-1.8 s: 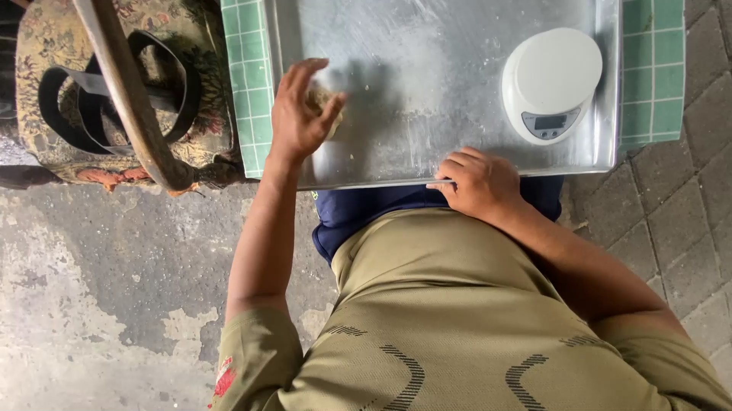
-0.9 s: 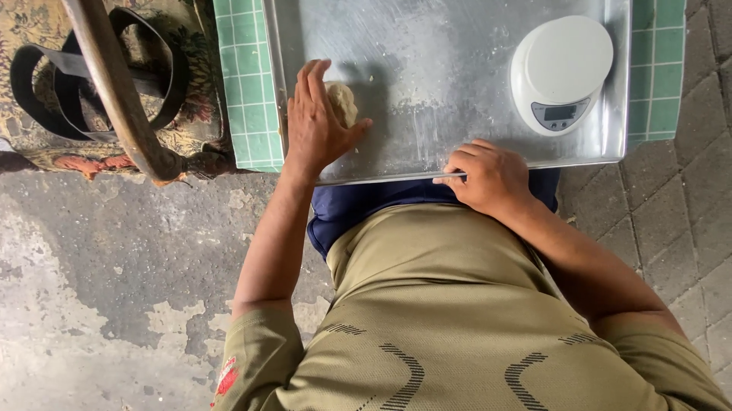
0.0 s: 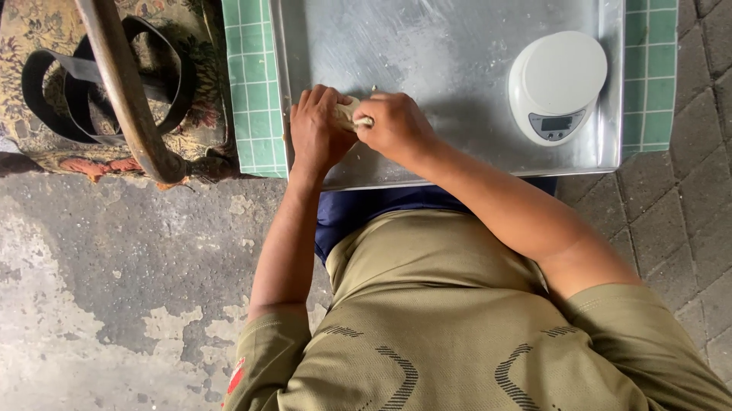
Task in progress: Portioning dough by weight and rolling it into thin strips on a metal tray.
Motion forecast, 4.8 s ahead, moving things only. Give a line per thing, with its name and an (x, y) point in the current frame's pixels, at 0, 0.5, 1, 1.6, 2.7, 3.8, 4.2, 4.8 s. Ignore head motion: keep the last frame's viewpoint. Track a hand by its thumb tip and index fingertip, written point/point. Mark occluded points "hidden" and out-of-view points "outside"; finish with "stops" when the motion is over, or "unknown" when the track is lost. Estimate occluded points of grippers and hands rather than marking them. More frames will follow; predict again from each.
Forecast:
small dough piece: (363, 119) (439, 154) (444, 146) (442, 146) (436, 148) (558, 90) (564, 84) (568, 84)
left hand: (355, 123)/(343, 108) (353, 104)/(343, 105) (338, 94)/(332, 77) (452, 157)/(447, 137) (437, 153)/(435, 143) (335, 111)/(336, 108) (344, 119)/(340, 106) (329, 117)/(318, 92)
right hand: (361, 121)/(365, 125) (442, 152)/(441, 148) (450, 140)/(436, 136) (442, 150)/(449, 137) (444, 144)/(434, 135) (558, 88)/(554, 79) (569, 80)/(571, 79) (634, 79)/(629, 74)

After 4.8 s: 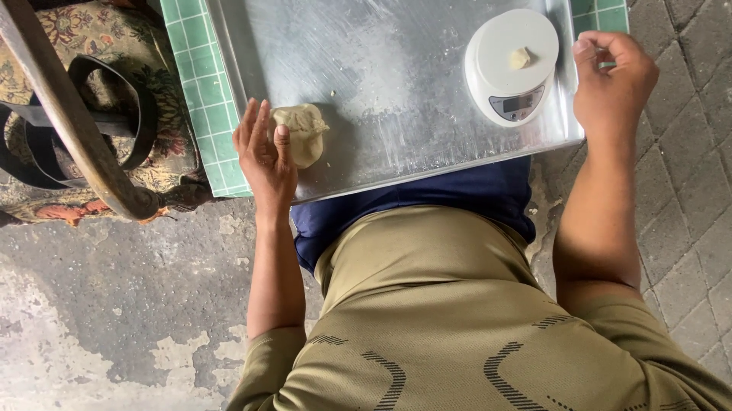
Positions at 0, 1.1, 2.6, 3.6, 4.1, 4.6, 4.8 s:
small dough piece: (520, 58) (519, 58) (453, 117) (527, 58) stops
left hand: (282, 127)/(267, 103) (308, 128)/(295, 106) (383, 131)/(385, 128) (296, 124)/(293, 112) (299, 124)/(297, 115) (289, 122)/(283, 109) (293, 123)/(279, 103)
right hand: (583, 44)/(578, 39) (518, 61)/(526, 54) (451, 119)/(455, 111) (588, 33)/(581, 32) (579, 40)/(574, 38) (541, 59)/(551, 37) (523, 66)/(524, 47)

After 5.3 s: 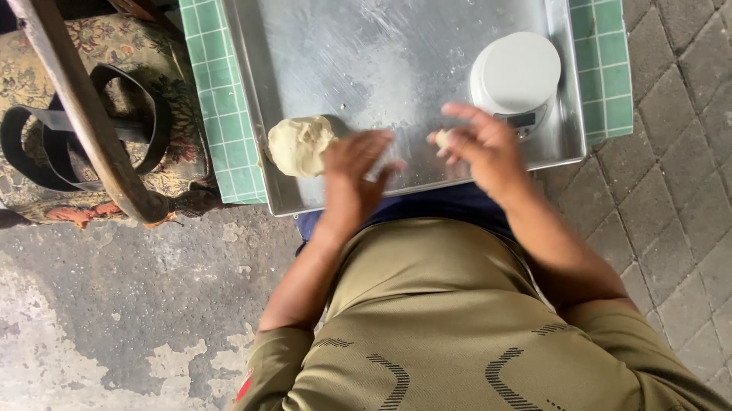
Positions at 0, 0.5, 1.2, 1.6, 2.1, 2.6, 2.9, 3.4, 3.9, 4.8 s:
small dough piece: (443, 140) (415, 162) (414, 165) (410, 164) (406, 162) (401, 161) (415, 164) (408, 159) (415, 172) (415, 165)
left hand: (403, 163)/(395, 138) (427, 170)/(418, 150) (428, 169)/(424, 149) (416, 160)/(421, 157) (429, 169)/(426, 149) (415, 159)/(410, 166) (409, 161)/(419, 178) (418, 159)/(423, 171) (419, 160)/(423, 180) (414, 156)/(420, 164)
right hand: (446, 137)/(446, 107) (422, 153)/(409, 130) (414, 157)/(405, 181) (407, 169)/(402, 169) (413, 155)/(400, 177) (405, 175)/(399, 140) (413, 168)/(408, 152) (410, 175)/(401, 131) (406, 173)/(407, 159) (416, 166)/(401, 144)

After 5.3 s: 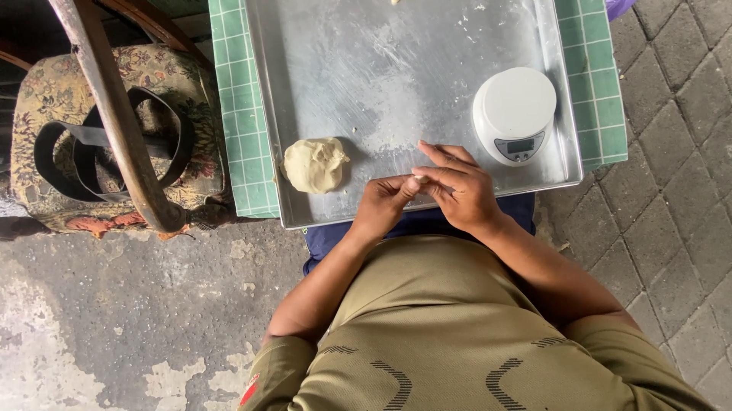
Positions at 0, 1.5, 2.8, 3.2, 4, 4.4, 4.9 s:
small dough piece: (419, 178) hidden hidden hidden hidden (406, 101) (408, 109)
left hand: (428, 173)/(433, 185) (299, 69)/(249, 55) (301, 70)/(247, 54) (301, 71)/(247, 54) (301, 68)/(247, 54) (362, 103)/(344, 68) (410, 154)/(402, 117)
right hand: (412, 183)/(414, 167) (369, 96)/(377, 51) (370, 142)/(375, 91) (362, 141)/(364, 90) (361, 146)/(359, 96) (401, 66)/(396, 42) (420, 146)/(409, 109)

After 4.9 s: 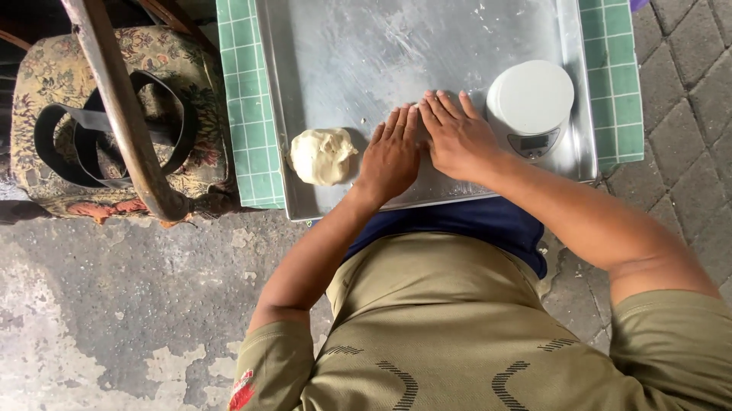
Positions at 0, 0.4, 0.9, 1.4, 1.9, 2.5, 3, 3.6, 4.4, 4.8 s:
small dough piece: (420, 103) (421, 110) (429, 120) (432, 130) (432, 137) (430, 139) (431, 153) stops
left hand: (419, 149)/(413, 111) (419, 158)/(414, 118) (416, 177)/(413, 136) (423, 173)/(421, 132) (434, 176)/(428, 137) (431, 173)/(416, 134) (396, 168)/(392, 145) (419, 171)/(417, 158) (431, 169)/(425, 167) (427, 158)/(424, 161)
right hand: (430, 141)/(421, 103) (432, 148)/(430, 108) (442, 157)/(445, 121) (442, 161)/(440, 126) (441, 167)/(438, 135) (437, 163)/(441, 129) (470, 156)/(464, 138) (449, 165)/(449, 161) (434, 175)/(429, 162) (439, 171)/(434, 164)

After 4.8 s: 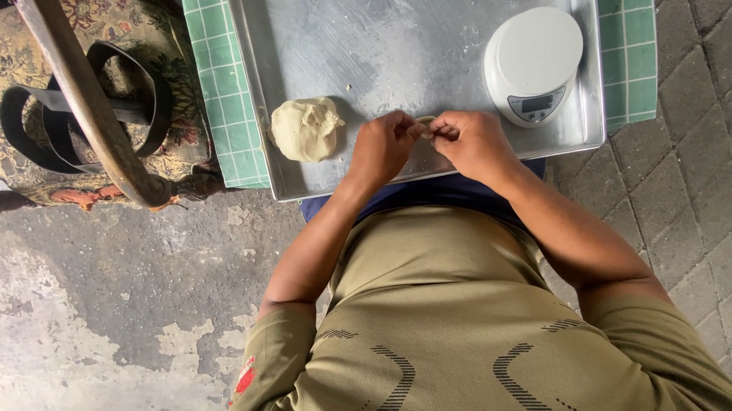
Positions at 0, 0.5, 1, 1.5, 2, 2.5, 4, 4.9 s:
small dough piece: (424, 122) (431, 131) (419, 135) (422, 138) (420, 145) (422, 147) (430, 139) (428, 129)
left hand: (419, 127)/(416, 130) (423, 119)/(424, 119) (403, 144)/(406, 139) (412, 143)/(403, 130) (411, 155)/(409, 146) (414, 166)/(419, 148) (416, 146)/(414, 142) (412, 135)/(405, 137)
right hand: (432, 141)/(427, 133) (433, 141)/(436, 134) (434, 139)/(433, 135) (431, 142)/(433, 133) (433, 141)/(433, 137) (432, 150)/(431, 138) (447, 137)/(446, 129) (447, 131)/(446, 124)

